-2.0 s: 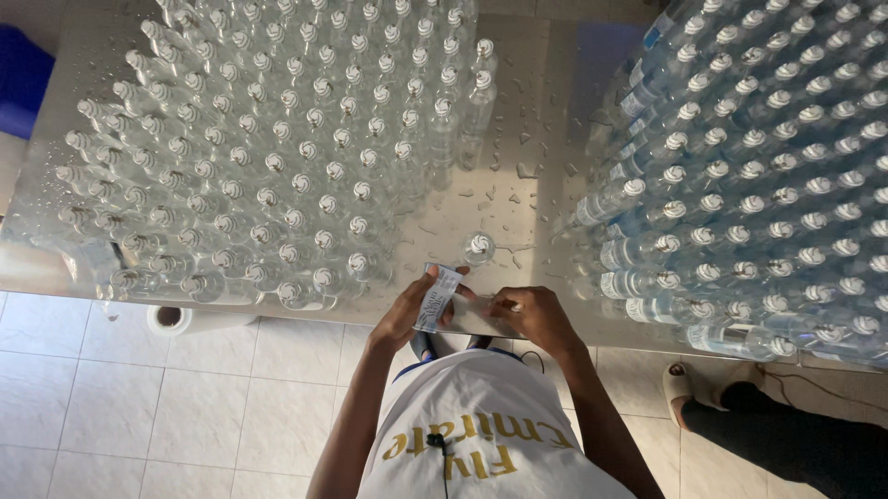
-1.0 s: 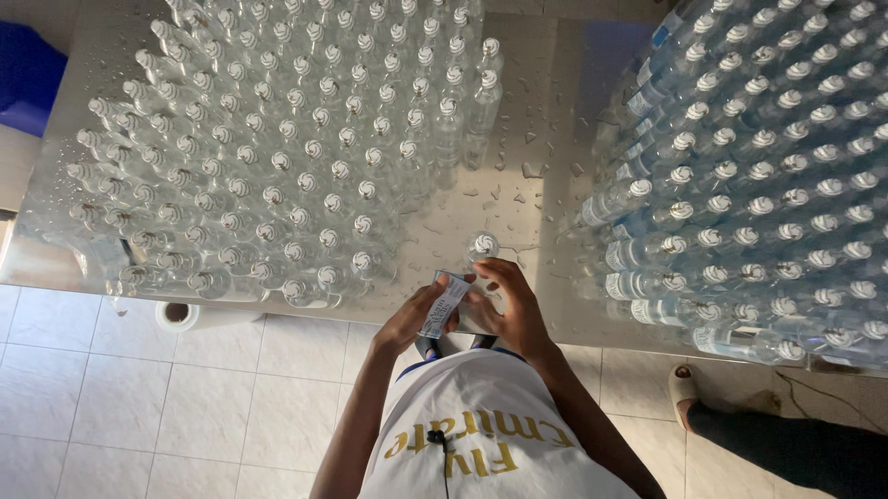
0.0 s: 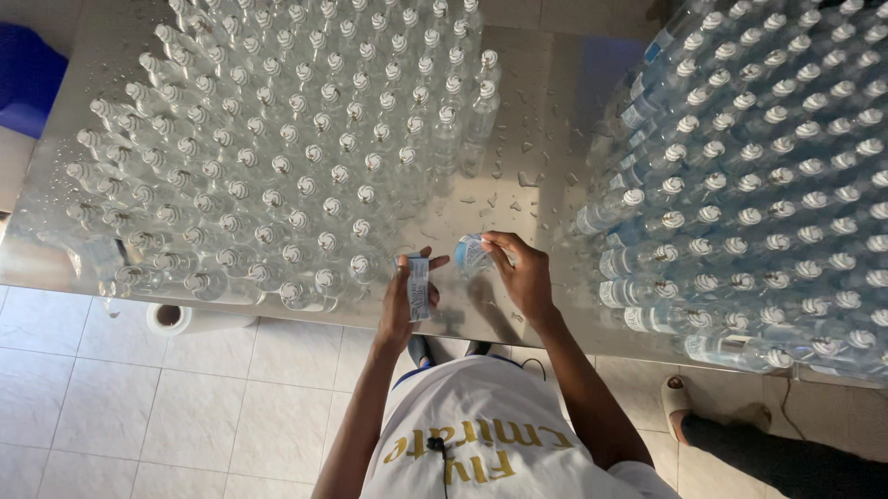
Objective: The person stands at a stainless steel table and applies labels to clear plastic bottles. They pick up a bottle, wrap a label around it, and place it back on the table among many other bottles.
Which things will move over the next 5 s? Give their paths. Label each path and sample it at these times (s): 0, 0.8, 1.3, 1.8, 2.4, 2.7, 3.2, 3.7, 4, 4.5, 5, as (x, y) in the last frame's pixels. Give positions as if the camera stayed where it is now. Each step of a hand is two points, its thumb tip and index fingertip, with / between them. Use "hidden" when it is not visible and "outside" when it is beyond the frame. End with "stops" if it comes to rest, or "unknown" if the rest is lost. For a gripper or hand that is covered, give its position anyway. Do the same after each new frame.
stack of bottle labels: (418, 287) (449, 268) (450, 268) (453, 268) (453, 267) (451, 267) (449, 273) (450, 273) (450, 273) (441, 277) (445, 281)
blue and white label: (470, 251) (471, 255) (478, 257) (481, 262) (481, 265) (479, 265) (478, 269) stops
left hand: (402, 258)/(431, 250) (444, 243)/(461, 239) (441, 236)/(469, 248) (450, 240)/(468, 239) (449, 246)/(466, 241) (445, 248)/(462, 240) (445, 258)/(461, 252) (448, 260)/(462, 252) (446, 262)/(463, 248) (432, 253)/(452, 251) (441, 258)/(457, 254)
right hand: (486, 246)/(482, 237) (475, 268)/(480, 220) (478, 272)/(490, 224) (481, 275)/(489, 221) (472, 277)/(485, 230) (483, 269)/(484, 234) (469, 272)/(481, 232) (467, 281)/(484, 238) (467, 276)/(483, 238) (476, 272)/(481, 239) (466, 282)/(499, 231)

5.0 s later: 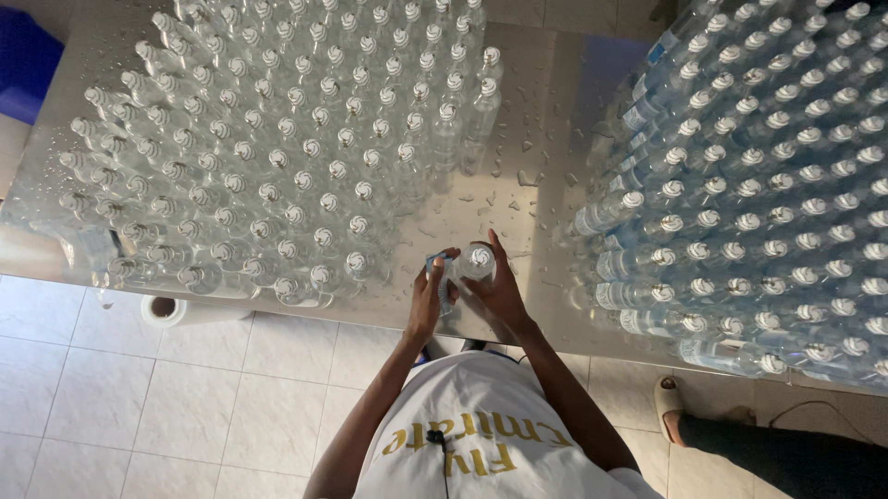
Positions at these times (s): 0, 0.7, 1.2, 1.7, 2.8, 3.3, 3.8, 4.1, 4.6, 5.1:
stack of bottle labels: (441, 280) (424, 285) (424, 283) (426, 286) (405, 332) (438, 346) (420, 343) (411, 297) (441, 271) (423, 270)
clear plastic bottle: (476, 265) (474, 265) (475, 263) (568, 241) stops
clear plastic bottle: (362, 265) (362, 265) (362, 265) (362, 265) (457, 263) (466, 259) stops
blue and white label: (475, 272) (471, 272) (472, 270) (554, 246) stops
blue and white label: hidden hidden hidden hidden hidden hidden (390, 349) (405, 282) (441, 259) (450, 259)
left hand: (438, 256)/(454, 253) (410, 258)/(433, 254) (412, 254)/(435, 252) (413, 259)/(437, 259) (382, 296)/(427, 292) (442, 298)/(475, 319) (424, 291)/(453, 326) (388, 260)/(424, 256) (432, 241)/(457, 239) (403, 234)/(439, 233)
right hand: (463, 281)/(497, 230) (455, 284)/(479, 251) (461, 277)/(489, 244) (562, 253)/(627, 254) (443, 280)/(467, 251) (446, 332)/(453, 308) (450, 308)/(450, 293) (470, 248)/(465, 236) (472, 270)/(480, 225) (470, 273)/(479, 230)

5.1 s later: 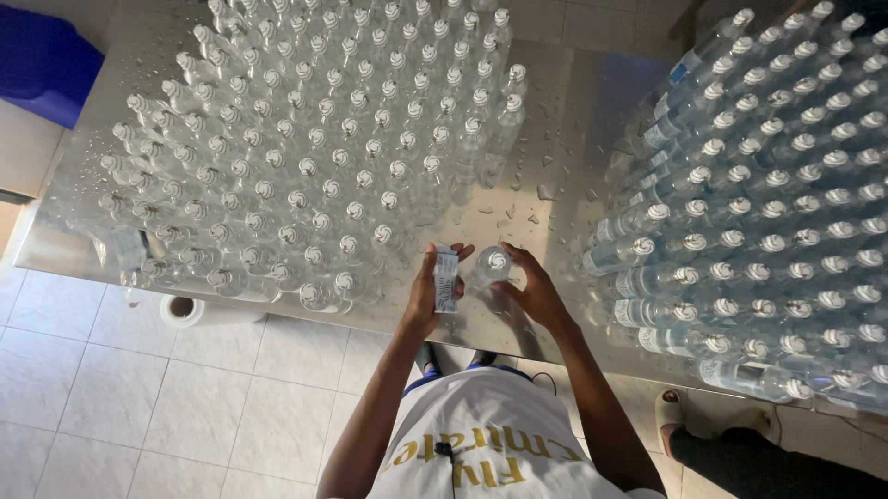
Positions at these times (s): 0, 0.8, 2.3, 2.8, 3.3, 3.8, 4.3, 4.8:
stack of bottle labels: (445, 280) (441, 305) (454, 312) (444, 317) (419, 326) (413, 334) (448, 323) (460, 329)
clear plastic bottle: (493, 266) (484, 271) (617, 287) (600, 274) stops
clear plastic bottle: (388, 243) (388, 243) (388, 243) (388, 243) (388, 243) (430, 257) (482, 261) (482, 261)
blue and white label: (490, 272) (468, 281) (598, 290) (585, 277) stops
left hand: (428, 245)/(462, 245) (424, 271)/(456, 273) (442, 278)/(472, 286) (431, 284)/(461, 290) (398, 294)/(434, 294) (386, 295)/(434, 300) (432, 293)/(466, 293) (451, 297)/(486, 307)
right hand: (491, 285)/(502, 243) (473, 294)/(498, 246) (603, 293)/(663, 294) (552, 258)/(591, 224) (456, 271)/(457, 243) (419, 278)/(436, 246) (460, 379)/(468, 299) (459, 368)/(465, 289)

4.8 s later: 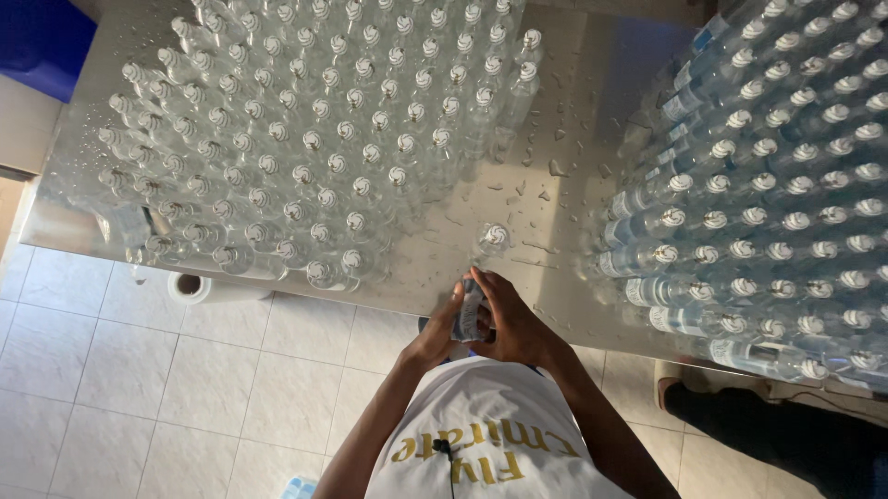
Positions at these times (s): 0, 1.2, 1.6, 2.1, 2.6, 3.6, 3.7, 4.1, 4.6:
stack of bottle labels: (469, 310) (472, 325) (468, 321) (445, 295) (459, 267) (443, 272) (439, 278) (429, 292) (415, 303)
blue and white label: hidden (483, 304) (479, 303) (478, 256) (488, 244) (486, 251) stops
left hand: (461, 278)/(496, 287) (481, 290)/(503, 314) (476, 287)/(496, 316) (431, 263)/(473, 274) (446, 246)/(461, 230) (430, 247)/(449, 239) (426, 253)/(444, 245) (415, 268)/(433, 260) (403, 279)/(422, 270)
right hand: (467, 349)/(474, 270) (489, 305)/(492, 281) (484, 303)/(483, 280) (504, 262)/(503, 250) (510, 240)/(505, 227) (483, 264)/(500, 208) (481, 266)/(501, 209) (479, 271)/(497, 218) (468, 264)/(495, 219)

